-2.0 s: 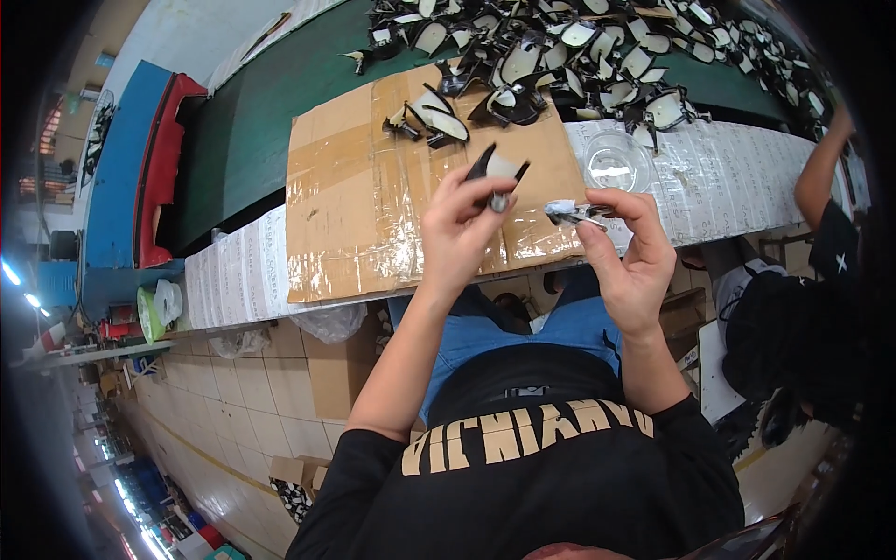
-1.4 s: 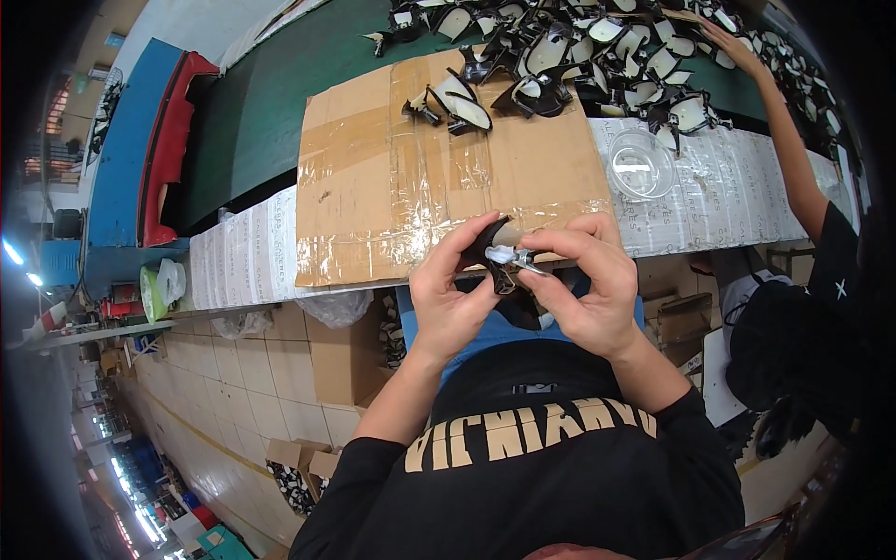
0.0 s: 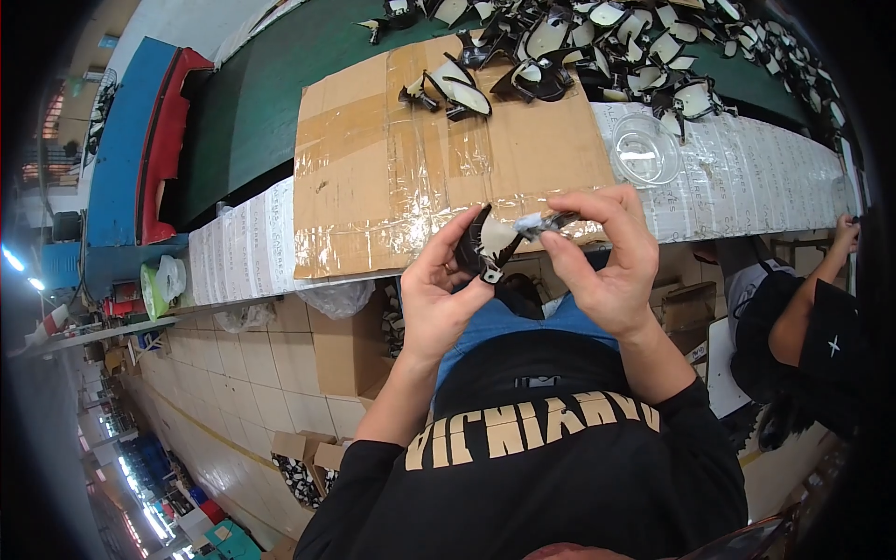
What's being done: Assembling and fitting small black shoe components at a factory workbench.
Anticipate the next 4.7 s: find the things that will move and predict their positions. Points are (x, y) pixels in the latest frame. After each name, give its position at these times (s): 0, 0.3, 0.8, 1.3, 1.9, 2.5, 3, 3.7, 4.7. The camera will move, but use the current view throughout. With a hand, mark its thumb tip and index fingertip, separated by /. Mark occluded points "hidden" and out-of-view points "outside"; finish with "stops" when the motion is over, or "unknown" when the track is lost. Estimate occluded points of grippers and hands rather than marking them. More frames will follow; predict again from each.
black shoe heel with pale top: (489, 242) (487, 244) (490, 245) (345, 312) hidden hidden hidden hidden hidden
small metal tool with white tip: (542, 223) (511, 248) (563, 207) (536, 218) (511, 212) (536, 204) (516, 229) stops
black shoe heel with pale top: (466, 97) (466, 97) (466, 97) (466, 97) (442, 87) (456, 189) (495, 217) (496, 222) (489, 222)
left hand: (497, 275)/(471, 209) (493, 278)/(477, 208) (485, 281)/(473, 214) (351, 340)/(338, 299) (475, 115)/(473, 88) (423, 201)/(426, 180) (463, 227)/(470, 199) (470, 245)/(472, 220) (454, 238)/(467, 215)
right hand: (547, 241)/(557, 206) (521, 266)/(525, 231) (565, 221)/(573, 190) (542, 222)/(544, 191) (520, 210)/(517, 194) (554, 221)/(557, 187) (531, 250)/(542, 217) stops

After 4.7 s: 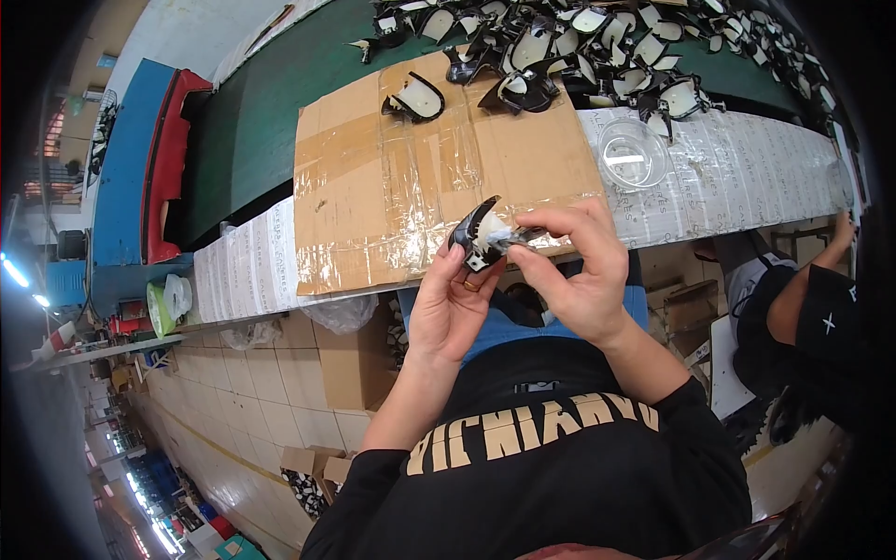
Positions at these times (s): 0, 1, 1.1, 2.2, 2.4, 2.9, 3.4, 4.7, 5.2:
small metal tool with white tip: (512, 237) (520, 212) (519, 213) (721, 144) (708, 160) (686, 174) stops
black shoe heel with pale top: hidden hidden hidden hidden hidden hidden hidden outside (444, 24)
left hand: (448, 252)/(461, 229) (329, 321)/(326, 307) (328, 319)/(325, 307) (484, 118)/(473, 82) (516, 120)/(510, 89) (470, 147)/(462, 145) (476, 150)/(468, 149) (487, 147)/(480, 148) (498, 150)/(496, 141)
right hand: (517, 254)/(526, 224) (529, 224)/(533, 195) (526, 225)/(529, 196) (725, 152)/(723, 140) (709, 160)/(708, 150) (682, 197)/(691, 181) (666, 151)/(710, 81) (606, 17)/(612, 4) (464, 26)/(454, 13)

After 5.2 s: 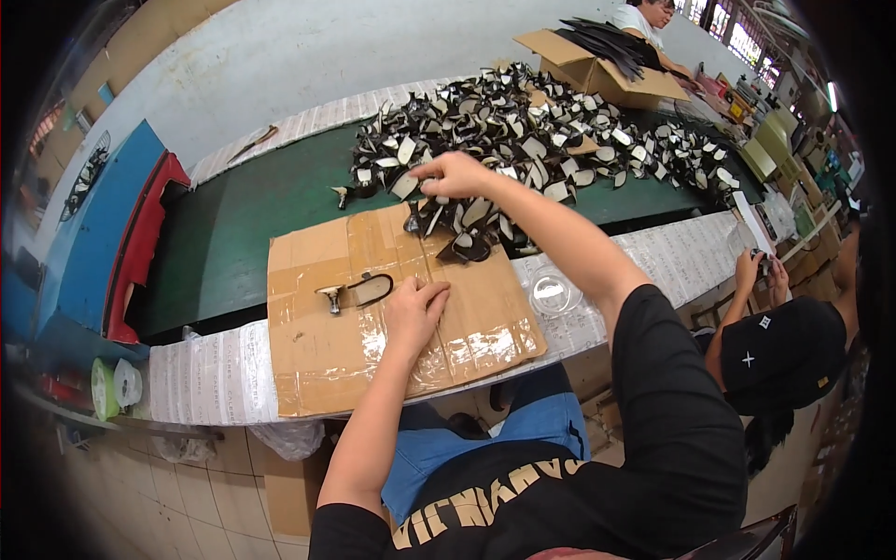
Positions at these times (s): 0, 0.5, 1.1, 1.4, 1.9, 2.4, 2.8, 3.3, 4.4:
handful of black shoe heels: hidden (535, 224) (531, 224) (530, 219) (516, 195) (421, 195) (413, 214) (413, 214) hidden
handful of black shoe heels: hidden hidden hidden hidden hidden hidden (499, 231) (494, 225) (408, 261)
right hand: (424, 188)/(415, 175) (550, 240)/(562, 217) (518, 231)/(549, 202) (522, 235)/(539, 192) (510, 197)/(511, 180) (418, 215)/(407, 188) (510, 218)/(525, 204) (495, 245)/(520, 214) (446, 207)/(448, 208)

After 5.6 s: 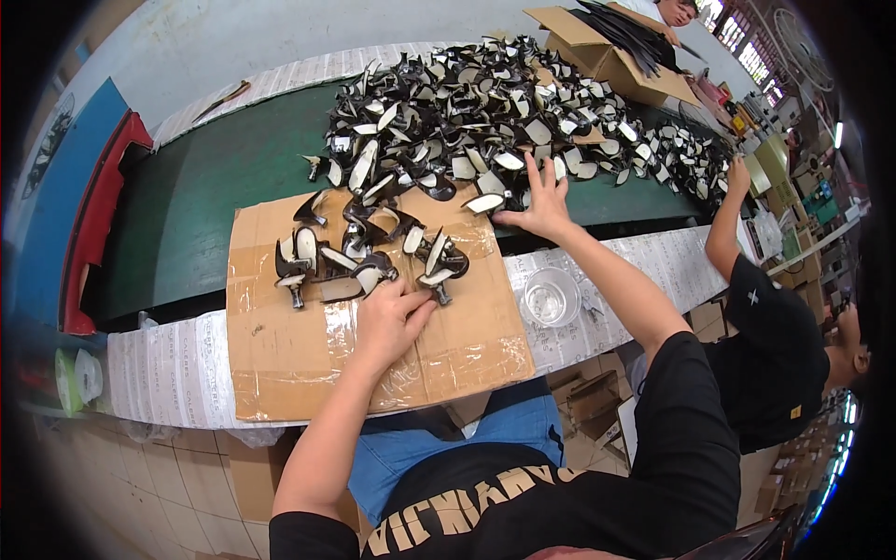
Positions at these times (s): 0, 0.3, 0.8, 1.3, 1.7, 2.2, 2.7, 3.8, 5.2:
bunch of black shoe heels: (501, 182) (495, 176) (442, 159) (386, 192) (388, 210) (388, 210) (388, 210) hidden hidden
heap of black shoe heels: hidden hidden hidden hidden (551, 111) (540, 115) (514, 128) (367, 211) (386, 200)
left hand: (433, 306)/(428, 297) (435, 310)/(432, 301) (435, 309)/(432, 300) (434, 308)/(430, 299) (432, 312)/(426, 304) (436, 320)/(426, 319) (439, 317)/(431, 315) (443, 321)/(432, 322) (276, 344)/(249, 317)
right hand: (498, 221)/(531, 152) (495, 197)/(509, 146) (457, 167)/(450, 130) (391, 181)/(363, 165) (397, 142)/(382, 117) (562, 98)/(569, 100) (542, 101)/(530, 101) (387, 186)/(378, 153) (469, 157)/(494, 145)

